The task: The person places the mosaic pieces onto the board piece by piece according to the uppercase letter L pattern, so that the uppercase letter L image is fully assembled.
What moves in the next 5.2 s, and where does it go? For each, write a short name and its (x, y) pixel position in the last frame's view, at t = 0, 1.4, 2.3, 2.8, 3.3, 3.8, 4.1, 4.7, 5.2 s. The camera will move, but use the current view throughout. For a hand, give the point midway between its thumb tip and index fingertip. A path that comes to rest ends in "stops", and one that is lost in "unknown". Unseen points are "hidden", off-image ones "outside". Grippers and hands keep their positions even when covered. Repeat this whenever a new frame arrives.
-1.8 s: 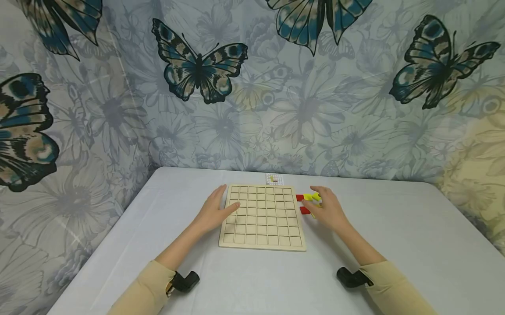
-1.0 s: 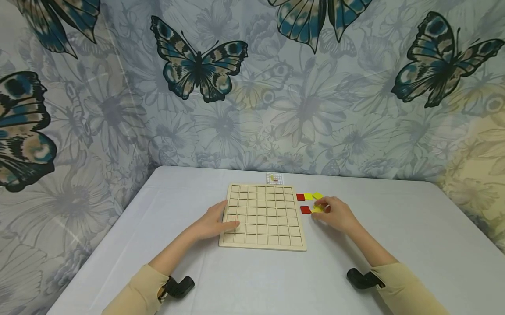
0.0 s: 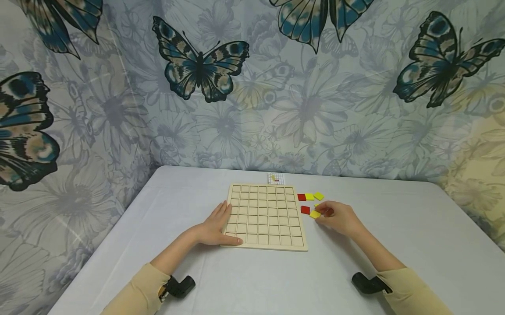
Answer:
yellow square mosaic tile: (315, 214) (280, 203) (259, 198) (255, 196) stops
right hand: (324, 216) (289, 205) (267, 200) (264, 197) (263, 197) (262, 197) (262, 195) (281, 192) (296, 193)

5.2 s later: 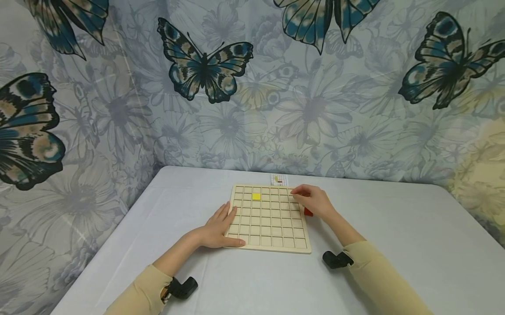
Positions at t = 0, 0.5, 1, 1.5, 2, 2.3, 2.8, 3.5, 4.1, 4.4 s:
yellow square mosaic tile: (313, 198) (313, 198) (313, 198) (314, 200) (315, 202) (315, 202) (307, 202) (288, 206) (275, 207) (267, 207)
right hand: (299, 195) (314, 196) (320, 199) (321, 201) (324, 202) (324, 202) (315, 203) (297, 207) (282, 208) (274, 208)

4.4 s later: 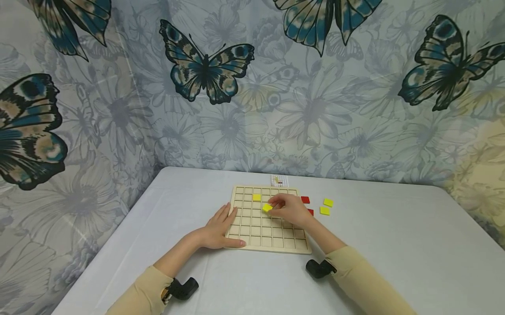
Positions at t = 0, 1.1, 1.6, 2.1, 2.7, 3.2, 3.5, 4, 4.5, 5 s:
yellow square mosaic tile: (267, 207) (258, 207) stops
right hand: (275, 209) (266, 208) (265, 207) (265, 207) (269, 207) (283, 207) (292, 208) (308, 208) (323, 210) (331, 214)

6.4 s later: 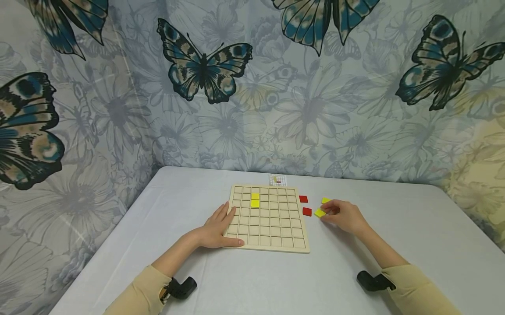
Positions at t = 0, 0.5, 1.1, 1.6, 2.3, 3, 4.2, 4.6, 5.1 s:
yellow square mosaic tile: (320, 214) (311, 213) (296, 214) (282, 214) (267, 213) (257, 212) stops
right hand: (330, 215) (321, 214) (305, 215) (291, 216) (275, 215) (265, 214) stops

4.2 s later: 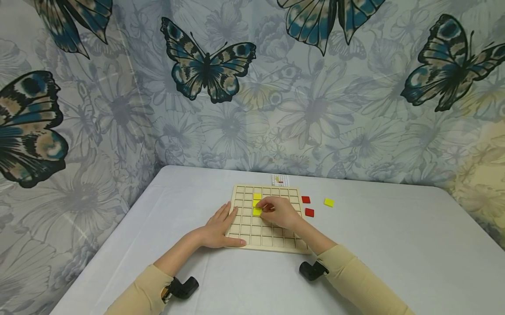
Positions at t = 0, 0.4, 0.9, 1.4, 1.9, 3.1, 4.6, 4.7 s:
right hand: (265, 212) (265, 212) (265, 212) (278, 207) (303, 202) (335, 205) (334, 207) (331, 207)

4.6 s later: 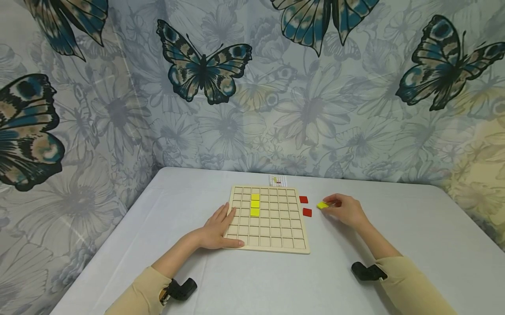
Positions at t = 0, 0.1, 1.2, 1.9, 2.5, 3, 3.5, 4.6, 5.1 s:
yellow square mosaic tile: (322, 206) (320, 206) (298, 212) (283, 216) (273, 220) (263, 222) (255, 221) stops
right hand: (331, 207) (328, 207) (306, 213) (291, 218) (280, 222) (270, 225) (263, 224) (264, 222) (280, 214)

